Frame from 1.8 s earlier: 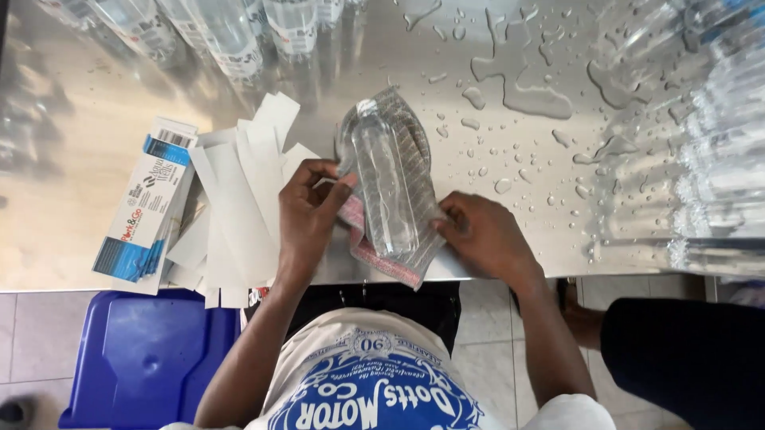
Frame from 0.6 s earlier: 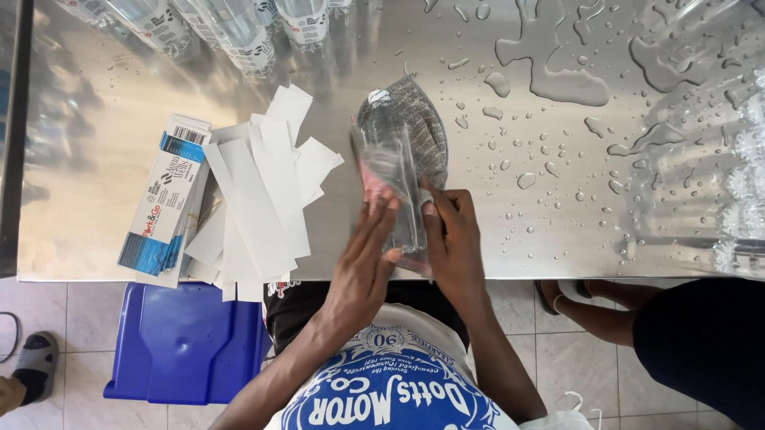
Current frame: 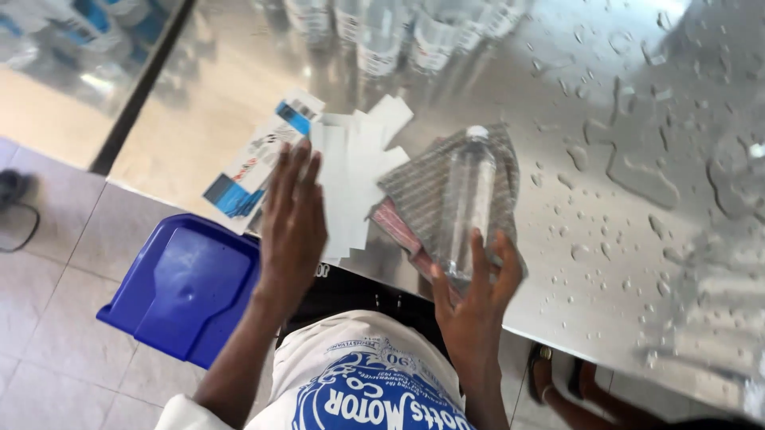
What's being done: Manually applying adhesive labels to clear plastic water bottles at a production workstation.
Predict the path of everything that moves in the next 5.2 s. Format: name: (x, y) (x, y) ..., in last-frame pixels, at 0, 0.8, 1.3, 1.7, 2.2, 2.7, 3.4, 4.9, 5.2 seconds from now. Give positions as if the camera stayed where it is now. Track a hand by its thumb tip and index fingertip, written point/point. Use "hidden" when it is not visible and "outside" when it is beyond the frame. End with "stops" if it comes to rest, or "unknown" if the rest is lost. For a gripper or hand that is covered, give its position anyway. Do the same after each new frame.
blue and white adhesive label: (257, 161) (417, 215) (489, 268) (494, 268) (498, 272) (498, 285) (490, 271) (575, 321) (600, 280)
white label backing strip: hidden (416, 213) (479, 266) (483, 268) (488, 272) (487, 284) (477, 267) (309, 181) (339, 184)
left hand: (316, 188)/(315, 156) (370, 236)/(371, 227) (475, 248)/(481, 229) (474, 254)/(486, 232) (480, 261)/(479, 245) (485, 265)/(496, 253) (476, 249)/(480, 215) (277, 113)/(295, 128) (345, 125)/(338, 98)
right hand: (435, 267)/(474, 234) (450, 262)/(477, 220) (484, 265)/(520, 239) (472, 265)/(508, 240) (485, 273)/(517, 252) (502, 266)/(515, 256) (557, 308)/(569, 290) (634, 346)/(666, 329) (633, 324)/(646, 310)

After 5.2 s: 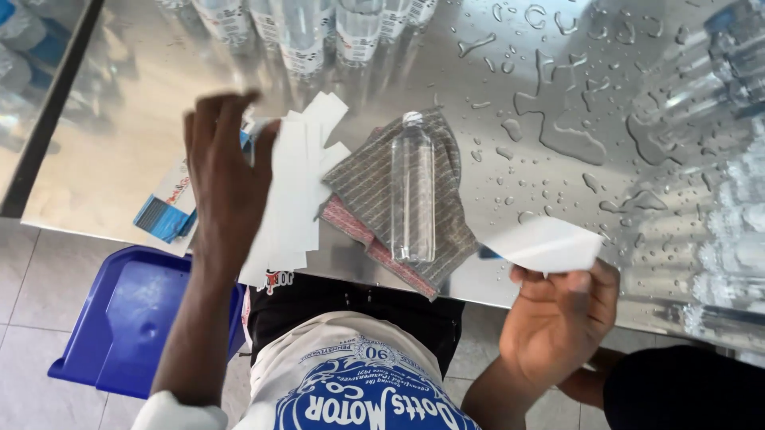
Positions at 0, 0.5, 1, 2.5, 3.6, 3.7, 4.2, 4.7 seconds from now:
clear plastic water bottle: (412, 189) (412, 189) (412, 189) (412, 189) (422, 180) (429, 177) (376, 176) (383, 206)
blue and white adhesive label: (540, 245) (403, 254) (487, 290) (428, 224) (434, 220) (448, 222) (446, 212) (433, 246)
left hand: (278, 130)/(266, 104) (370, 222)/(381, 211) (416, 283)/(407, 329) (394, 219)/(380, 207) (401, 223)/(381, 233) (411, 228)/(386, 234) (384, 160)/(363, 123) (421, 220)/(389, 153)
right hand: (572, 281)/(582, 266) (443, 326)/(422, 318) (492, 367)/(497, 364) (445, 234)/(454, 223) (405, 254)/(453, 229) (421, 257)/(469, 231) (439, 257)/(513, 216) (395, 276)/(455, 209)

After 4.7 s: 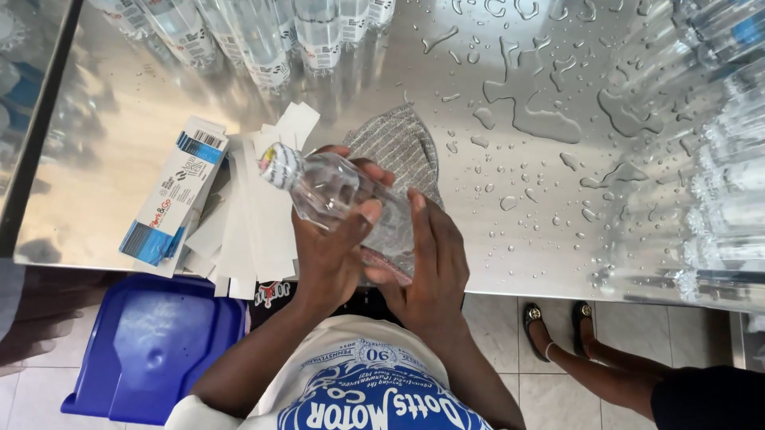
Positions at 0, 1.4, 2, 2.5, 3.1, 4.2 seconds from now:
clear plastic water bottle: (347, 205) (426, 317) (461, 192) (356, 11) outside outside
blue and white adhesive label: (394, 239) (414, 237) (417, 180) (352, 62) (366, 38) (366, 38)
left hand: (380, 215)/(345, 154) (397, 256)/(397, 244) (399, 227)/(377, 184) (373, 230)/(370, 212) (370, 232)/(377, 228) (333, 195)/(319, 190)
right hand: (366, 272)/(418, 201) (414, 311)/(434, 295) (412, 196)/(438, 159) (351, 48)/outside outside (398, 164)/(396, 99)

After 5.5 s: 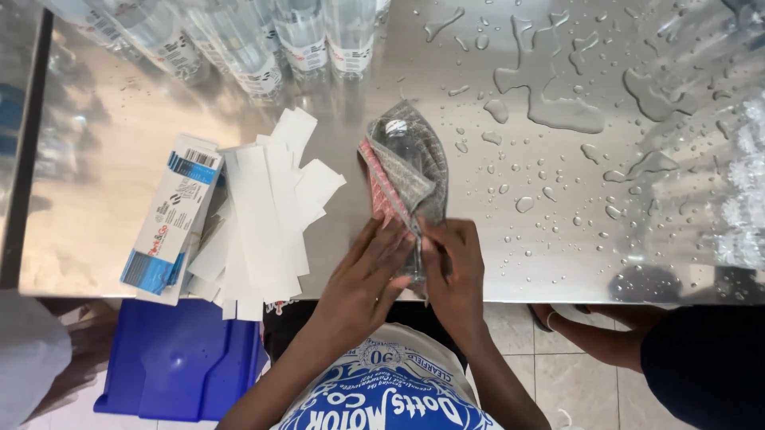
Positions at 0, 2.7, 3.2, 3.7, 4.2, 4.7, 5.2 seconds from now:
grey striped cloth with pink edge: (404, 185) (371, 199) stops
blue and white adhesive label: (172, 219) (385, 281) (373, 266) (391, 268) (399, 262) (342, 255) (362, 266)
white label backing strip: hidden (402, 263) (390, 252) (403, 261) (408, 259) (353, 245) (368, 261)
left hand: (408, 275)/(417, 242) (353, 294)/(355, 276) (349, 276)/(353, 264) (366, 265)/(360, 255) (375, 264)/(377, 246) (285, 240)/(292, 216) (323, 282)/(311, 260)
right hand: (428, 237)/(425, 218) (403, 270)/(397, 254) (390, 264)/(390, 237) (381, 271)/(383, 246) (400, 257)/(407, 238) (411, 282)/(416, 278) (422, 254)/(427, 245)

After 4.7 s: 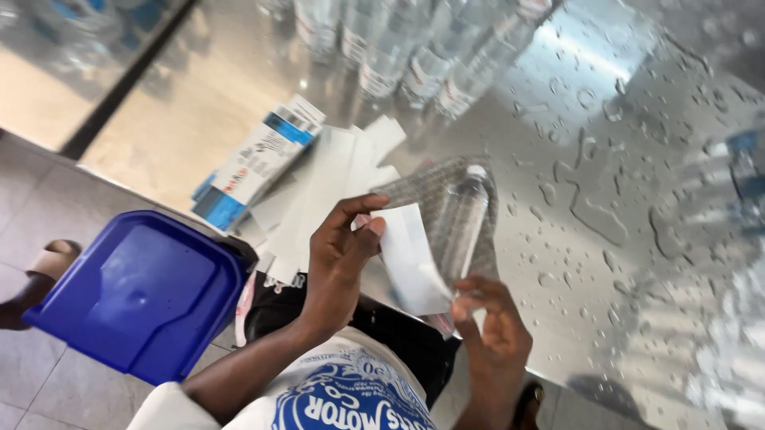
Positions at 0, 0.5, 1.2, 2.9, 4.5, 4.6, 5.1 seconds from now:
blue and white adhesive label: (412, 257) (445, 270) (448, 280) (551, 313) (593, 284) (581, 265) (505, 268)
white label backing strip: (410, 254) (432, 266) (424, 277) (332, 197) stops
left hand: (380, 223)/(387, 206) (414, 270)/(416, 247) (400, 291)/(437, 261) (255, 95)/(257, 90) (233, 339)/(262, 312) (399, 309)/(421, 296) (478, 246)/(479, 216)
right hand: (460, 306)/(462, 305) (492, 282)/(497, 277) (420, 297)/(420, 286) (596, 343)/(590, 328) (602, 318)/(602, 291) (619, 305)/(627, 277) (572, 351)/(562, 256)

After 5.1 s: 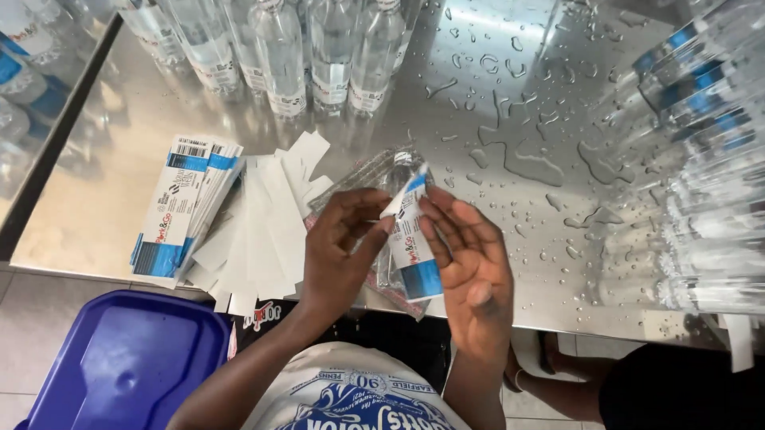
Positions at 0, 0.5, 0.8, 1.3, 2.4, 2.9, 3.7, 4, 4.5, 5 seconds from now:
clear plastic water bottle: (402, 215) (402, 215) (402, 215) (402, 215) (404, 216) (356, 215) (362, 236) (423, 282) (488, 308) (413, 335)
blue and white adhesive label: (412, 236) (416, 263) (400, 262) (408, 256) (409, 254) (403, 259) (389, 270) (400, 264) (417, 255) (401, 258)
left hand: (389, 224)/(383, 196) (350, 207)/(364, 179) (387, 289)/(369, 257) (383, 254)/(376, 229) (387, 255)/(380, 249) (366, 200)/(366, 167) (387, 239)/(370, 190) (445, 318)/(446, 242) (410, 288)/(411, 272) (394, 277)/(394, 256)
right hand: (474, 294)/(460, 209) (460, 254)/(463, 248) (431, 265)/(441, 262) (429, 258)/(435, 259) (395, 274)/(430, 252) (389, 291)/(435, 231) (385, 292)/(391, 216) (401, 317)/(424, 268) (422, 303)/(475, 258) (389, 321)/(412, 308)

